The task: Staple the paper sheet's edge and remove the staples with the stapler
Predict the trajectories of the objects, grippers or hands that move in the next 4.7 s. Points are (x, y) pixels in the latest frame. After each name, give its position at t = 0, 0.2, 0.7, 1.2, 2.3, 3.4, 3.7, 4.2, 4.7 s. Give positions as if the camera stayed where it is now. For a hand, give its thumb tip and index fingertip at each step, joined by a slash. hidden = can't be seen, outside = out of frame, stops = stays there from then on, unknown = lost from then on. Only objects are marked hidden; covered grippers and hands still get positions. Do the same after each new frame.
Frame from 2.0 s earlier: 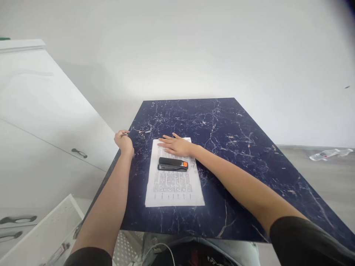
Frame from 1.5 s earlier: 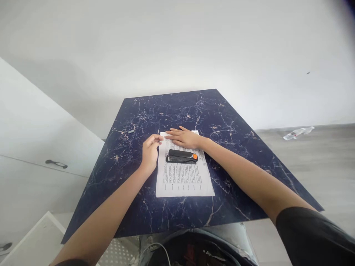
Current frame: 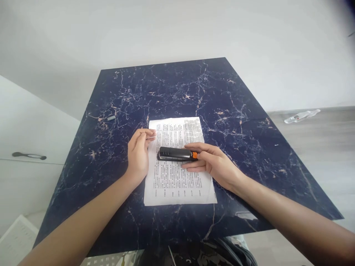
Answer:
black stapler with orange button: (177, 154) (178, 155) (177, 154) (180, 155) (193, 142) (182, 153) stops
small strip of staples: (111, 117) (111, 117) (111, 117) (111, 117) (111, 117) (111, 117) (112, 121) (113, 126) (142, 124)
small strip of staples: hidden hidden hidden hidden hidden hidden (218, 125) (219, 111) (223, 108)
left hand: (146, 133)/(153, 135) (146, 134)/(153, 136) (146, 134)/(152, 136) (147, 133)/(154, 135) (135, 142)/(141, 136) (181, 170)/(188, 178) (110, 124)/(116, 120) (110, 127)/(114, 126) (141, 130)/(139, 123)
right hand: (195, 153)/(185, 146) (195, 154)/(185, 146) (194, 154)/(187, 146) (187, 163)/(183, 148) (198, 150)/(197, 138) (188, 172)/(185, 176) (224, 127)/(219, 129) (225, 111)/(219, 113) (246, 109)/(237, 106)

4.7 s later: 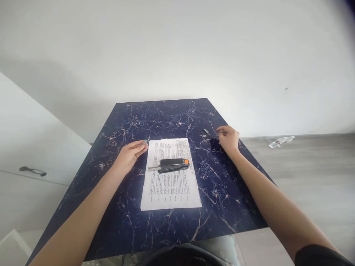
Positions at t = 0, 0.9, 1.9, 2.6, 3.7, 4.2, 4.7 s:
small strip of staples: (145, 142) (156, 153) (140, 138) (132, 137) (151, 156) (154, 166) (154, 167)
left hand: (144, 146)/(143, 141) (158, 155)/(158, 152) (136, 138)/(140, 138) (128, 136)/(132, 135) (153, 161)/(155, 157) (160, 170)/(161, 167) (159, 170)/(161, 168)

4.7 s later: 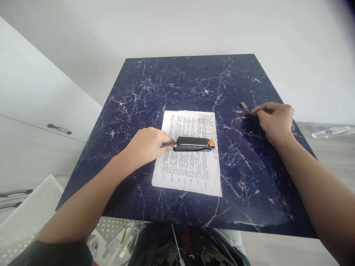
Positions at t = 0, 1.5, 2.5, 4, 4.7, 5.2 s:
black stapler with orange button: (195, 144) (196, 144) (243, 131) (222, 131) (220, 131) (218, 132)
printed paper sheets: (188, 154) (188, 154) (189, 147) (188, 141) stops
left hand: (175, 148)/(177, 146) (177, 138)/(186, 132) (169, 129)/(166, 126) (171, 125)/(168, 121) stops
right hand: (260, 114)/(251, 111) (201, 151)/(196, 142) (241, 137)/(240, 134) (220, 139)/(212, 122) (219, 138)/(208, 124) (217, 139)/(206, 125)

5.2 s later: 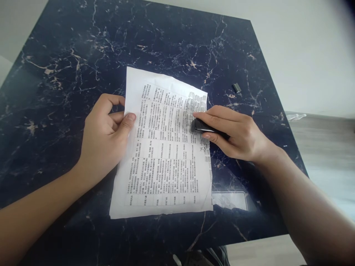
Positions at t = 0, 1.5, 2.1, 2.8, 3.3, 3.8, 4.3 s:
black stapler with orange button: (210, 128) (222, 118) (173, 127) (175, 133) (177, 132) (199, 134) (230, 141)
printed paper sheets: (164, 144) (179, 154) (187, 161) (187, 161) (187, 161) (207, 159) (231, 157)
left hand: (135, 116)/(132, 106) (150, 135)/(158, 124) (156, 145)/(163, 120) (152, 146)/(157, 117) (154, 148)/(157, 119) (136, 119)/(147, 108) (75, 73)/(97, 80)
right hand: (207, 137)/(192, 117) (230, 123)/(223, 113) (181, 140)/(183, 133) (204, 151)/(188, 134) (204, 151)/(187, 133) (211, 158)/(202, 133) (221, 110)/(218, 87)

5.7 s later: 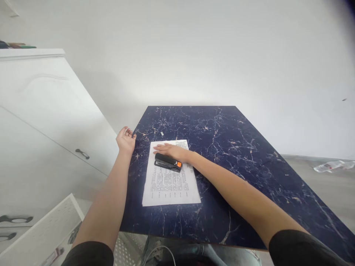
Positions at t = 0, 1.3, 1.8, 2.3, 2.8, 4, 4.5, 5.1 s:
black stapler with orange button: (168, 163) (207, 162) (207, 151) (212, 150) (214, 158) (205, 159) stops
printed paper sheets: (170, 173) (209, 172) stops
small strip of staples: (162, 134) (162, 134) (162, 134) (162, 134) (162, 134) hidden hidden (174, 138)
left hand: (126, 128)/(126, 128) (182, 136)/(189, 142) (190, 141)/(193, 142) (182, 140)/(184, 141) (201, 161)/(212, 153) (164, 141)/(166, 137) (163, 142)/(167, 138) (175, 139)/(176, 139)
right hand: (162, 157)/(153, 155) (216, 168)/(205, 157) (213, 157)/(201, 153) (215, 155)/(211, 151) (210, 169)/(206, 154) (240, 139)/(238, 138) stops

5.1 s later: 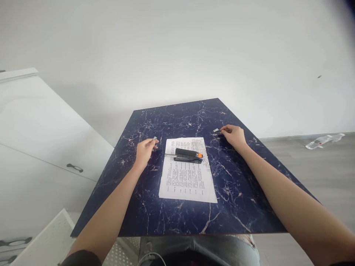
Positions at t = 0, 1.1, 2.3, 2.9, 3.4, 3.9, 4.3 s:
small strip of staples: (156, 140) (166, 145) (171, 154) (171, 154) hidden hidden hidden
left hand: (156, 141)/(158, 140) (166, 145)/(165, 143) (172, 156)/(175, 154) (173, 157)/(175, 154) (167, 156)/(171, 150) (174, 156)/(179, 151) (175, 156)/(180, 154)
right hand: (223, 132)/(220, 131) (221, 133)/(219, 132) (221, 133)/(219, 132) (221, 133)/(218, 132) (209, 136)/(206, 135) (189, 161)/(187, 156) (184, 160)/(183, 154)

